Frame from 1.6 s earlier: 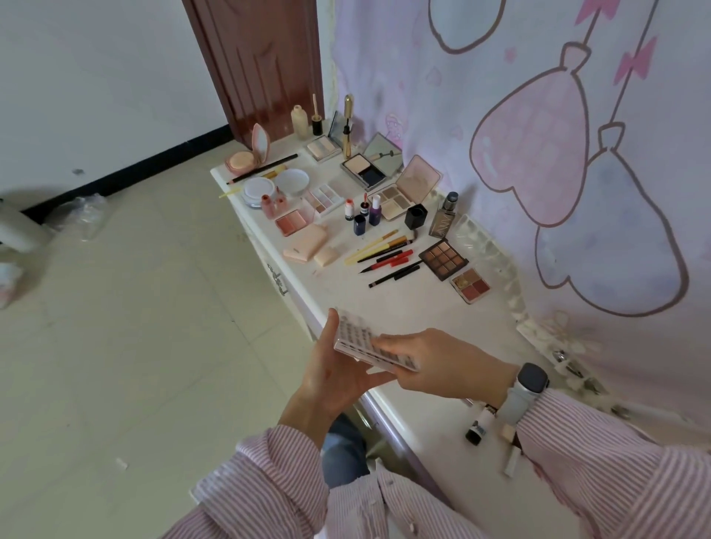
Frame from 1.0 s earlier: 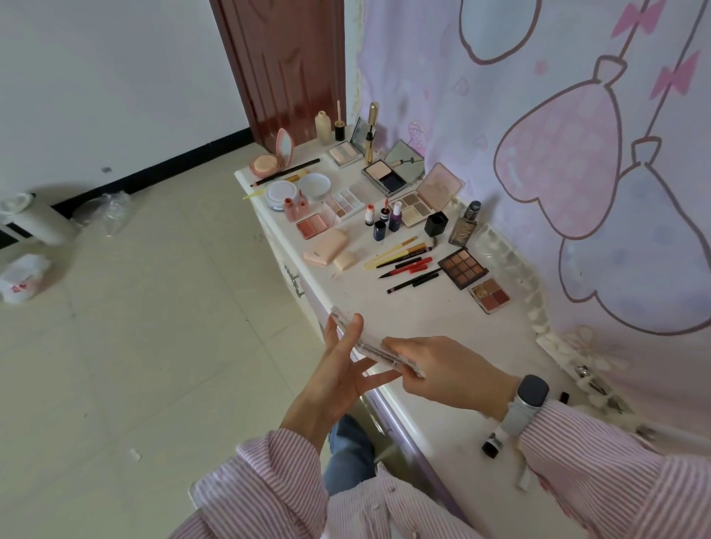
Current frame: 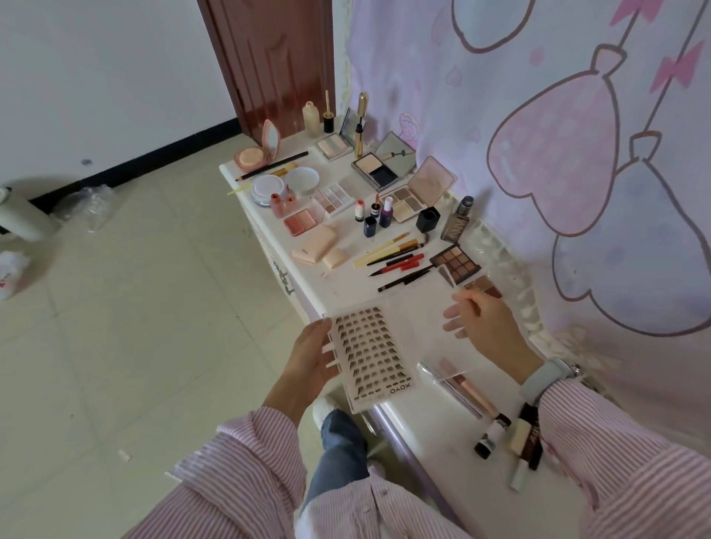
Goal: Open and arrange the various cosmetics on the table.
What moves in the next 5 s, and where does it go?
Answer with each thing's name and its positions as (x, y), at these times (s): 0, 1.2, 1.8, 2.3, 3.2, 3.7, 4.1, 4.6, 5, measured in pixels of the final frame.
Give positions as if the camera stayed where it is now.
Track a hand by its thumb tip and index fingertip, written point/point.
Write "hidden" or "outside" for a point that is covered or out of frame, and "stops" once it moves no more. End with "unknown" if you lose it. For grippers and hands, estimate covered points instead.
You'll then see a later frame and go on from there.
clear false eyelash case: (394, 347) (394, 324) stops
silver mascara tube: (438, 380) (438, 380) (438, 380) (438, 380) (358, 471) (348, 459) (492, 439) (501, 467) (482, 445)
mascara wand with silver cap: (468, 406) (468, 406) (468, 406) (454, 420) (409, 467) (428, 496) (574, 448) (567, 469) (545, 437)
left hand: (333, 320)/(342, 323) (349, 331)/(345, 323) (349, 344)/(330, 327) (364, 381)/(359, 355) (336, 473)/(340, 503) (332, 456)/(324, 438) (457, 428)/(449, 450) (463, 460)/(460, 464) (455, 437)/(445, 446)
right hand: (461, 298)/(449, 296) (448, 280)/(443, 274) (493, 298)/(489, 286) (451, 395)/(454, 370) (428, 431)/(408, 453) (450, 466)/(427, 476) (589, 429)/(573, 440) (561, 432)/(565, 452) (541, 427)/(524, 427)

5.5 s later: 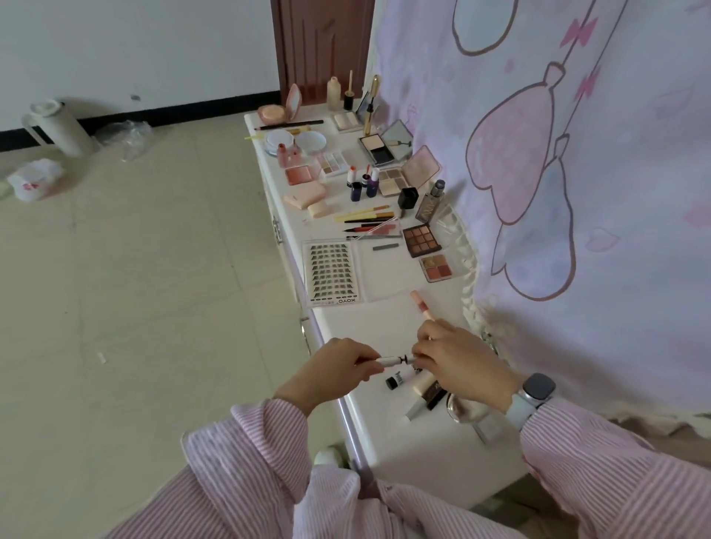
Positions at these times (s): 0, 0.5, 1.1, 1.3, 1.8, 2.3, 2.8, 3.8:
silver mascara tube: (384, 361) (328, 320) (348, 310) stops
mascara wand with silver cap: (409, 359) (413, 315) (373, 305) stops
peach lip gloss tube: (428, 316) (428, 316) (428, 316) (428, 316) (428, 316) (429, 316) (431, 317) (421, 356)
peach lip gloss applicator cap: (419, 300) (419, 300) (419, 300) (419, 300) (419, 300) (419, 301) (419, 301) (397, 357)
left hand: (380, 359)/(379, 365) (333, 324)/(336, 322) (352, 313)/(347, 304) (352, 317)/(347, 308) (337, 325)/(327, 306) (314, 312)/(309, 294) (313, 323)/(307, 310) (385, 350)/(392, 360)
right hand: (409, 354)/(410, 352) (407, 323)/(408, 330) (368, 311)/(368, 306) (365, 314)/(366, 308) (368, 318)/(370, 306) (404, 282)/(403, 276) (432, 322)/(436, 313) (426, 340)/(419, 352)

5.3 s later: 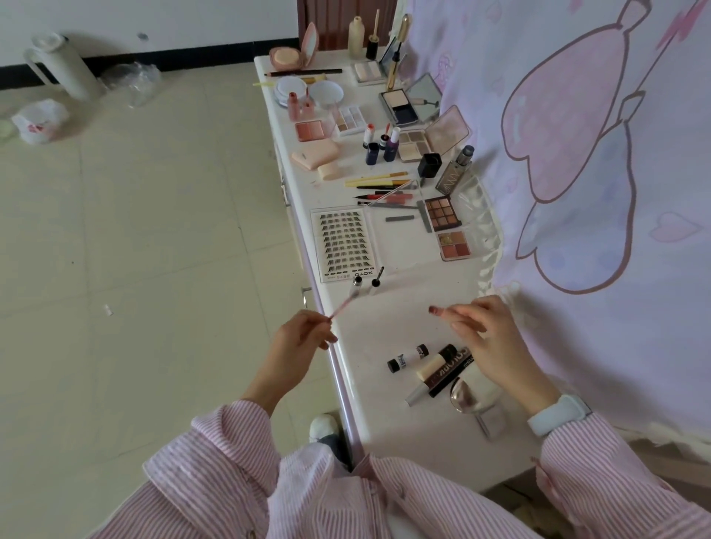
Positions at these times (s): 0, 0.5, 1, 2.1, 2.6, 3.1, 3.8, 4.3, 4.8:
peach lip gloss tube: (446, 315) (397, 298) (385, 297) stops
peach lip gloss applicator cap: (331, 318) (348, 305) (358, 304) stops
white lip tint bottle with black base: (398, 362) (398, 362) (398, 362) (391, 358) (384, 359) (378, 371) (372, 375) (317, 344) (361, 327)
black lip tint applicator cap with white label: (420, 352) hidden hidden hidden (408, 358) (400, 371) (400, 371) (436, 344) (401, 330)
left hand: (323, 324)/(329, 325) (355, 312)/(353, 305) (360, 310)/(358, 303) (353, 361)/(350, 336) (383, 359)/(386, 348) (368, 361)/(373, 367) (364, 364)/(363, 390) (313, 348)/(332, 347) (368, 334)/(362, 322)
right hand: (450, 319)/(439, 313) (390, 301)/(388, 298) (379, 304)/(381, 298) (400, 363)/(397, 352) (407, 348)/(405, 364) (403, 347)/(392, 367) (397, 373)/(395, 365) (438, 343)/(425, 341) (394, 333)/(401, 327)

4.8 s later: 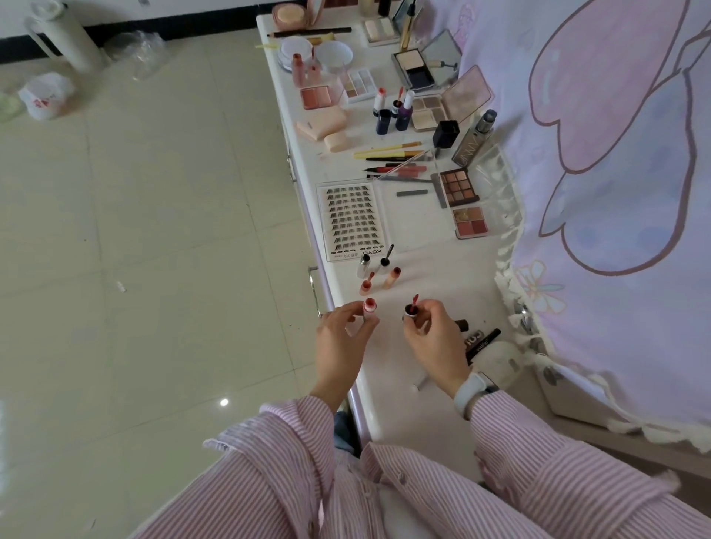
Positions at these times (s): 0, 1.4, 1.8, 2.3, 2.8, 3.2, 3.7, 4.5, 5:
black lip tint applicator cap with white label: (411, 312) (392, 303) stops
cream lip gloss tube: hidden (458, 328) (416, 362) (412, 366) (405, 362) (438, 350) (417, 330) (401, 316) (401, 316)
plain black lip gloss applicator cap: (461, 326) (427, 316) (392, 364) (391, 369) (379, 366) (347, 350) (371, 332) (373, 325) (373, 325)
red lip gloss with silver cap: (425, 381) (425, 381) (425, 381) (425, 381) (425, 381) (425, 381) (425, 381) (425, 381) (466, 348)
left hand: (376, 316)/(370, 303) (367, 333)/(365, 321) (405, 353)/(395, 366) (390, 347)/(377, 386) (380, 344)/(372, 388) (346, 337)/(351, 364) (378, 337)/(374, 326) (373, 339)/(357, 315) (370, 363)/(355, 328)
right hand: (403, 316)/(411, 309) (445, 325)/(448, 323) (423, 340)/(413, 364) (414, 335)/(402, 359) (404, 358)/(391, 339) (438, 350)/(433, 340) (408, 332)/(411, 329) (421, 343)/(417, 331) (437, 373)/(427, 381)

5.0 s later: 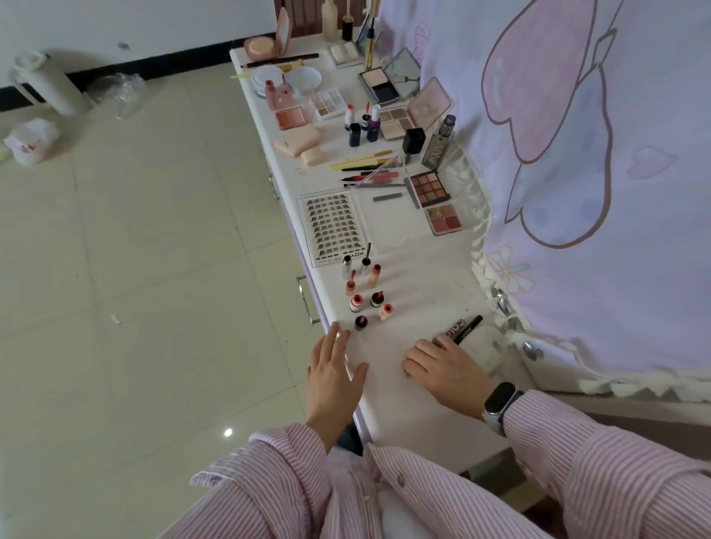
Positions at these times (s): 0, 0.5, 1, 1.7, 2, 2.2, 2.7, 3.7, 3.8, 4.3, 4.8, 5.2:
red lip gloss with silver cap: (449, 333) (432, 345) (418, 357) (401, 330) (380, 319) (397, 321) (364, 319) (453, 242) (445, 243) (412, 244) stops
left hand: (362, 359)/(345, 328) (406, 340)/(406, 327) (395, 342)/(409, 372) (383, 332)/(391, 337) (364, 322)/(374, 328) (382, 321)/(389, 327) (346, 322)/(358, 338) (319, 300)/(312, 281) (332, 315)/(316, 291) (351, 329)/(323, 289) stops
right hand: (424, 360)/(417, 370) (449, 308)/(446, 315) (441, 325)/(442, 338) (426, 297)/(416, 312) (445, 277)/(438, 291) (418, 295)/(419, 309) (434, 282)/(426, 263) (427, 268)/(422, 269) (421, 267)/(416, 268) (399, 265)/(399, 263) stops

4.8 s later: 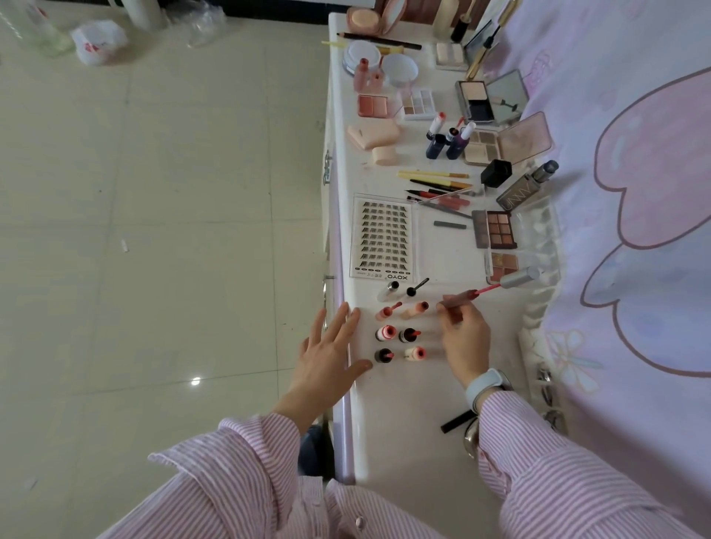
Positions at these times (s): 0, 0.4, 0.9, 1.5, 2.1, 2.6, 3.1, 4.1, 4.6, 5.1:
black eyebrow pencil: (462, 419) (462, 419) (462, 419) (479, 413) (476, 386) (457, 416) (444, 419) (473, 356) (438, 341) (435, 336)
small black pencil cap: hidden hidden hidden hidden hidden hidden (408, 419) (488, 381) (466, 357) (450, 338)
left hand: (368, 356)/(351, 303) (369, 356)/(352, 303) (368, 356)/(351, 303) (366, 359)/(350, 316) (377, 379)/(380, 359) (441, 409)/(446, 404) (437, 413)/(406, 431) (393, 345)/(401, 331) (380, 372)/(351, 316) (379, 370)/(350, 316)
right hand: (439, 306)/(441, 302) (438, 305)/(440, 300) (435, 306)/(440, 305) (454, 429)/(444, 405) (466, 388)/(464, 379) (476, 404)/(473, 410) (465, 408)/(457, 412) (478, 388)/(481, 386) (445, 360)/(446, 359) (458, 348)/(458, 346)

